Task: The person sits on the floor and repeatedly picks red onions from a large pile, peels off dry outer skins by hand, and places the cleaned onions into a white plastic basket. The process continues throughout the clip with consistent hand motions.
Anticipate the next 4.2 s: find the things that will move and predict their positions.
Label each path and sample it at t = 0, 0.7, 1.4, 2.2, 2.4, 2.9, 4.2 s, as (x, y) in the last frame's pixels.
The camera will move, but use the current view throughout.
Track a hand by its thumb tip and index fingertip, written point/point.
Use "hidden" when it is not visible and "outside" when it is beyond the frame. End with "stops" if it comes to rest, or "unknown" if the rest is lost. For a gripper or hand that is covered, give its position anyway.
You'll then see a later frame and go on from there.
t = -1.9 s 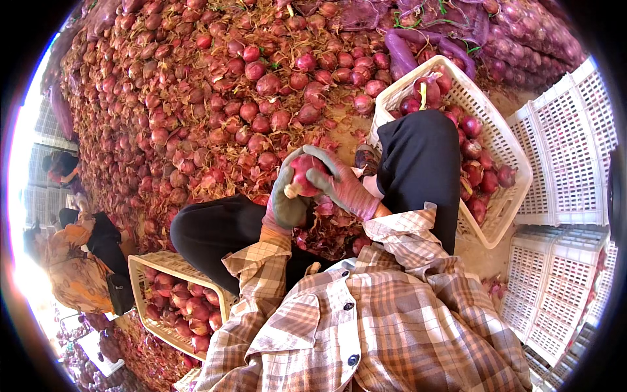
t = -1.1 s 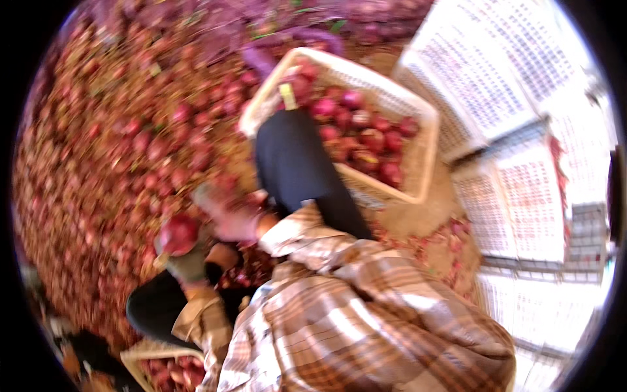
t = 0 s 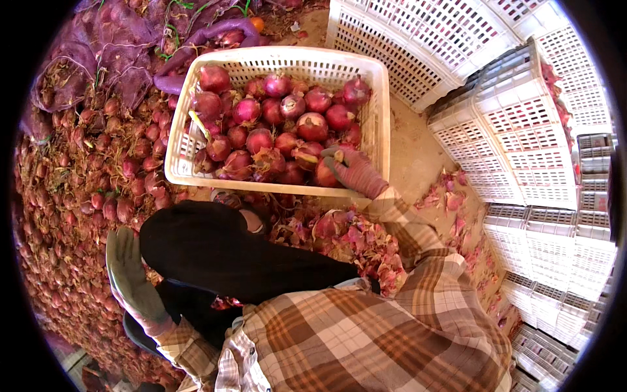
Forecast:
round light red onion: (149, 232) (149, 232) (149, 232) (159, 226) (139, 239) hidden (83, 250)
left hand: (110, 270)/(111, 232) (103, 337)/(95, 311) (155, 264)/(156, 257) (162, 223)/(160, 223) (132, 245)/(136, 229) (71, 230)/(79, 216) (88, 247)/(84, 229)
right hand: (326, 161)/(324, 152) (327, 167)/(332, 139) (177, 191)/(170, 178) (177, 199)/(172, 185) (174, 200)/(172, 184) (78, 232)/(74, 215) (79, 209)/(85, 221)

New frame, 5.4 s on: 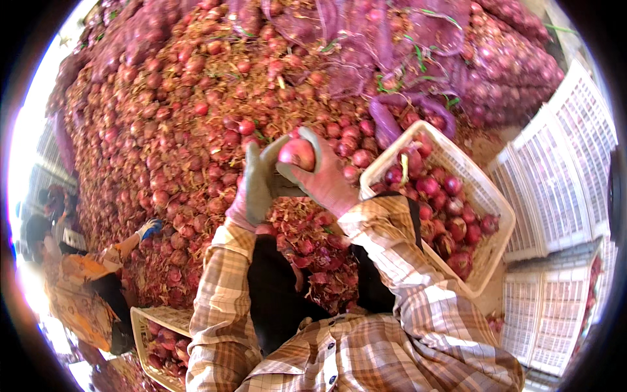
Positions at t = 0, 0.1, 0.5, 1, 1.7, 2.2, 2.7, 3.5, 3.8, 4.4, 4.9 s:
round light red onion: (297, 157) (303, 157) (354, 151) (454, 233) (439, 248) stops
large red onion with a dry stem: (258, 160) (258, 160) (258, 160) (258, 160) (258, 160) (258, 160) (258, 160) (240, 186) (281, 186) (291, 169) (272, 183)
left hand: (250, 140)/(293, 139) (264, 141)/(296, 145) (270, 152)/(281, 154) (279, 164)/(281, 164) (211, 195)/(217, 194) (237, 194)/(239, 191) (278, 184)/(253, 176) (221, 181)/(233, 173) (282, 154)/(278, 152) (271, 200)/(271, 191) (255, 189)/(274, 171)
right hand: (279, 170)/(303, 129) (285, 158)/(298, 140) (347, 130)/(346, 123) (452, 230)/(456, 218) (432, 180)/(433, 158) (314, 202)/(310, 177) (299, 175)/(300, 158) (272, 215)/(274, 184) (286, 161)/(281, 159) (295, 168)/(301, 144) (275, 185)/(282, 156)

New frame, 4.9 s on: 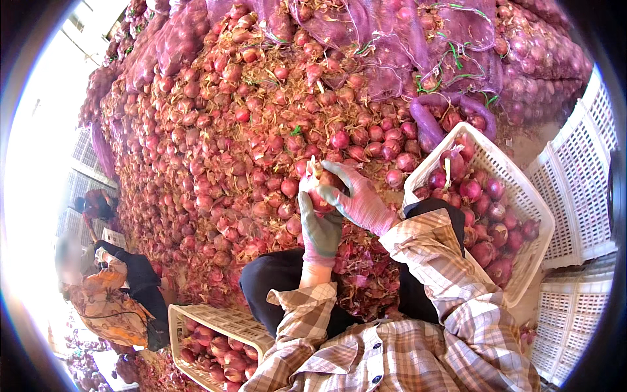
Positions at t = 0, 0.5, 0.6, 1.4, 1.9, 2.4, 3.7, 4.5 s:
large red onion with a dry stem: (318, 189) (330, 184) (329, 186) (330, 202) (314, 212) (317, 225) (309, 214) (326, 207)
left hand: (301, 195)/(320, 177) (332, 196)/(314, 177) (331, 196)/(316, 175) (298, 198)/(329, 181) (284, 209)/(302, 192) (288, 208)/(310, 191) (279, 210)/(297, 189) (326, 213)/(313, 185)
right hand: (321, 191)/(327, 162) (342, 173)/(340, 160) (343, 175)/(339, 160) (348, 178)/(350, 187) (379, 144)/(373, 153) (325, 232)/(312, 207) (358, 176)/(367, 174) (338, 187)/(328, 189)

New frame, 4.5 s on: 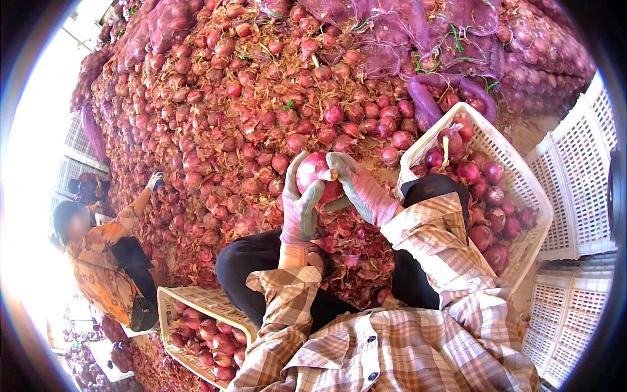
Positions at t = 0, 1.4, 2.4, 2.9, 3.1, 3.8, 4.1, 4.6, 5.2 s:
large red onion with a dry stem: (318, 177) (346, 173) (297, 180) (319, 166) (470, 188) hidden hidden hidden hidden
left hand: (319, 183)/(306, 154) (309, 176)/(327, 172) (276, 176)/(304, 161) (310, 169)/(306, 145) (272, 159)/(292, 145) (274, 190)/(283, 188) (314, 221)/(316, 214) (345, 167)/(342, 165) (341, 126)/(334, 108)
right hand: (333, 154)/(321, 159) (350, 152)/(340, 147) (341, 153)/(350, 133) (326, 193)/(354, 142) (465, 169)/(466, 145) (506, 230)/(514, 221) (466, 153)/(471, 134) (377, 159)/(390, 162) (379, 168)/(387, 162)

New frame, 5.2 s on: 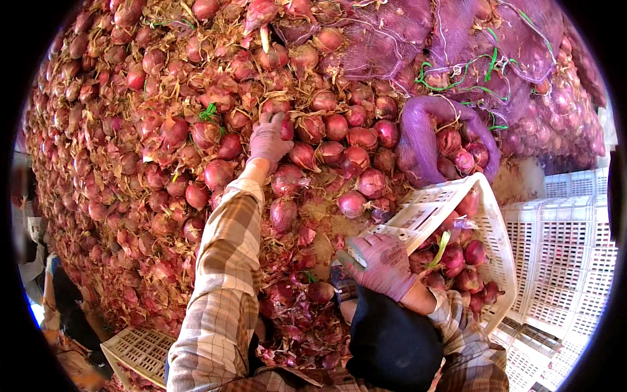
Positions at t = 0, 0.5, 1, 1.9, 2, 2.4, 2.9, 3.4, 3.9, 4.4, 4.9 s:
glossy magenta-red onion: (280, 128) (320, 206) (296, 370) outside outside (502, 336) (481, 314) (477, 310) (479, 310) (506, 316) (488, 307)
left hand: (288, 142)/(282, 112) (283, 184)/(299, 158) (237, 272)/(244, 245) (220, 252)/(233, 240) (242, 269)/(241, 252) (226, 258)/(236, 248) (242, 261)/(251, 250) (237, 265)/(245, 254) (241, 267)/(248, 256) (250, 266)/(256, 255) (250, 267)/(255, 256)
right hand: (343, 259)/(354, 243) (340, 253)/(368, 198) outside/(330, 327) outside/(304, 370) outside (504, 334)/(511, 311) (474, 313)/(484, 301) (482, 300)/(483, 293) (467, 320)/(485, 296) (494, 326)/(516, 303) (478, 318)/(497, 292)

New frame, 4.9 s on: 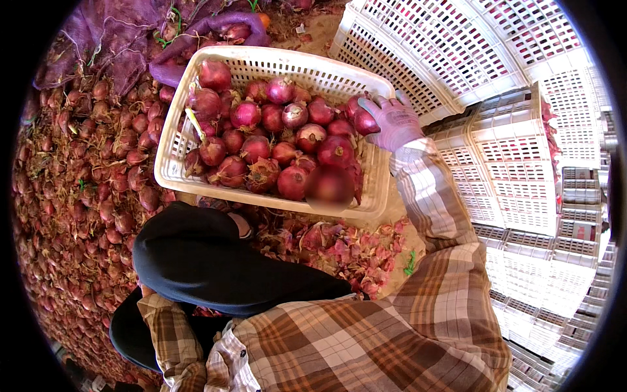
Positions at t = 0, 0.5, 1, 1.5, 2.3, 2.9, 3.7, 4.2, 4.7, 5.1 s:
smooth red onion: hidden hidden (109, 207) (109, 207) (105, 212) (142, 146) (126, 115) (126, 115) hidden hidden
red onion with flaky skin: hidden hidden (128, 180) (128, 180) (128, 180) (128, 180) (168, 177) (155, 181) (81, 216) (64, 258)
left hand: (147, 244)/(147, 235) (155, 234)/(154, 224) (194, 235)/(190, 220) (139, 178)/(129, 179) (113, 201)/(105, 199) (117, 208)/(117, 207) (182, 170)/(183, 161) (159, 169)/(166, 163) (70, 190)/(85, 185) (67, 247)/(57, 211)
right hand: (371, 139)/(364, 99) (372, 136)/(366, 94) (156, 131)/(150, 120) (174, 124)/(167, 115) (176, 122)/(174, 111) (168, 127)/(166, 118) (165, 129)/(162, 119) (156, 128)/(161, 120) (75, 192)/(89, 170) (74, 186)/(78, 195)

